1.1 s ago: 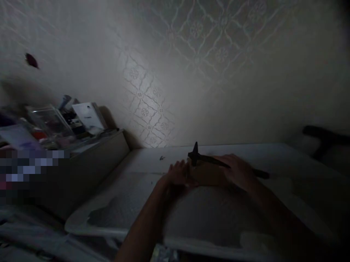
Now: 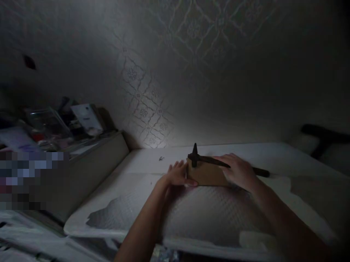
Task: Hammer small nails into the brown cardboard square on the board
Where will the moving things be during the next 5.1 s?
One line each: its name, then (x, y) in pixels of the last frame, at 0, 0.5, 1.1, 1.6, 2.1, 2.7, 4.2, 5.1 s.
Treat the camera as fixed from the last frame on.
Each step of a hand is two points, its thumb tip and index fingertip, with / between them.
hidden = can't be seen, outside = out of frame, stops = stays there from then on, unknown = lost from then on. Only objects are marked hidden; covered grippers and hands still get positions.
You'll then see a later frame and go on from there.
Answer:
black hammer: (223, 164) (223, 164) (223, 163) (223, 163) (223, 163) (222, 164) (242, 162) (245, 164)
right hand: (223, 166)/(211, 158) (223, 166)/(211, 158) (223, 166)/(211, 158) (223, 166)/(211, 158) (223, 166)/(211, 158) (223, 166)/(211, 158) (241, 162)/(240, 155) (244, 163)/(244, 158)

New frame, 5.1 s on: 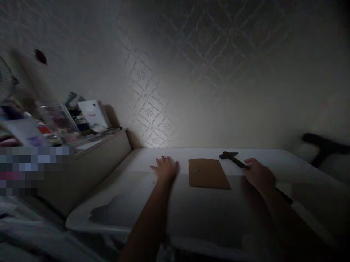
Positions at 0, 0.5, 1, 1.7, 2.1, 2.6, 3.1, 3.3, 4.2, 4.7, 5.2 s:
black hammer: (247, 168) (247, 169) (251, 173) (251, 173) (251, 173) (251, 173) (251, 173) (251, 173) (248, 171) (243, 161) (229, 165)
left hand: (177, 162)/(168, 158) (174, 162)/(170, 161) (170, 163)/(171, 163) (170, 160)/(173, 157) (194, 163)/(196, 161) (198, 170)/(200, 169) (198, 170)/(200, 168) (198, 170)/(200, 168) (198, 174)/(200, 169) (198, 176)/(201, 165) (198, 179)/(200, 162)
right hand: (245, 168)/(245, 163) (244, 169)/(243, 165) (223, 166)/(220, 160) (209, 179)/(207, 170) (209, 179)/(206, 170) (209, 179)/(206, 169) (209, 179)/(206, 170) (209, 179)/(206, 169) (243, 169)/(243, 163) (239, 163)/(235, 157) (227, 168)/(219, 161)

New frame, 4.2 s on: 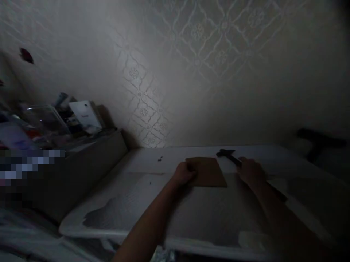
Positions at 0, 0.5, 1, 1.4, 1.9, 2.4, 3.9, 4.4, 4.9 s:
black hammer: (244, 167) (239, 158) (225, 163) stops
left hand: (195, 173)/(197, 167) (195, 175)/(198, 164) (195, 177)/(197, 161) (195, 177)/(196, 162) (196, 178)/(197, 162) (195, 177)/(196, 163) (197, 185)/(189, 164) (197, 185)/(188, 163) unknown
right hand: (239, 166)/(239, 160) (235, 160)/(232, 154) (224, 165)/(216, 159) stops

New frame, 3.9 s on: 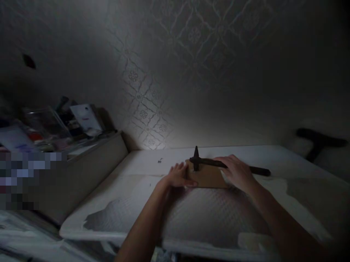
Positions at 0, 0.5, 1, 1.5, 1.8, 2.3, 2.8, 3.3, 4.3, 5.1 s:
black hammer: (224, 164) (224, 164) (225, 164) (224, 164) (224, 164) (224, 164) (231, 163) (241, 165) (241, 167) (245, 171)
right hand: (222, 166)/(213, 160) (222, 166)/(214, 160) (222, 166)/(214, 160) (222, 166)/(214, 160) (222, 166)/(214, 160) (222, 167)/(214, 160) (226, 164)/(218, 157) (238, 165)/(236, 159) (239, 167)/(236, 163) (209, 175)/(206, 169)

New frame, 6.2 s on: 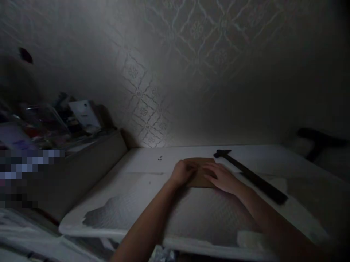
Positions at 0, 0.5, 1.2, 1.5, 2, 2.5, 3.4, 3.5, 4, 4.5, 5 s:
black hammer: (244, 170) (244, 170) (244, 170) (244, 170) (244, 170) (244, 170) (243, 167) (243, 167) (232, 160) (226, 164) (226, 165)
left hand: (196, 169)/(200, 168) (194, 171)/(200, 170) (194, 171)/(197, 169) (195, 170)/(198, 171) (196, 169)/(199, 170) (195, 170)/(197, 171) (193, 166)/(192, 174) (193, 166)/(193, 173) (195, 181)/(191, 164) (197, 181)/(188, 162) unknown
right hand: (205, 175)/(202, 168) (205, 175)/(201, 169) (205, 175)/(201, 168) (205, 175)/(201, 168) (205, 175)/(202, 168) (205, 176)/(201, 168) (236, 165)/(239, 160) (237, 166)/(239, 165) (228, 162)/(226, 156) (222, 166)/(217, 160) (221, 167)/(217, 161)

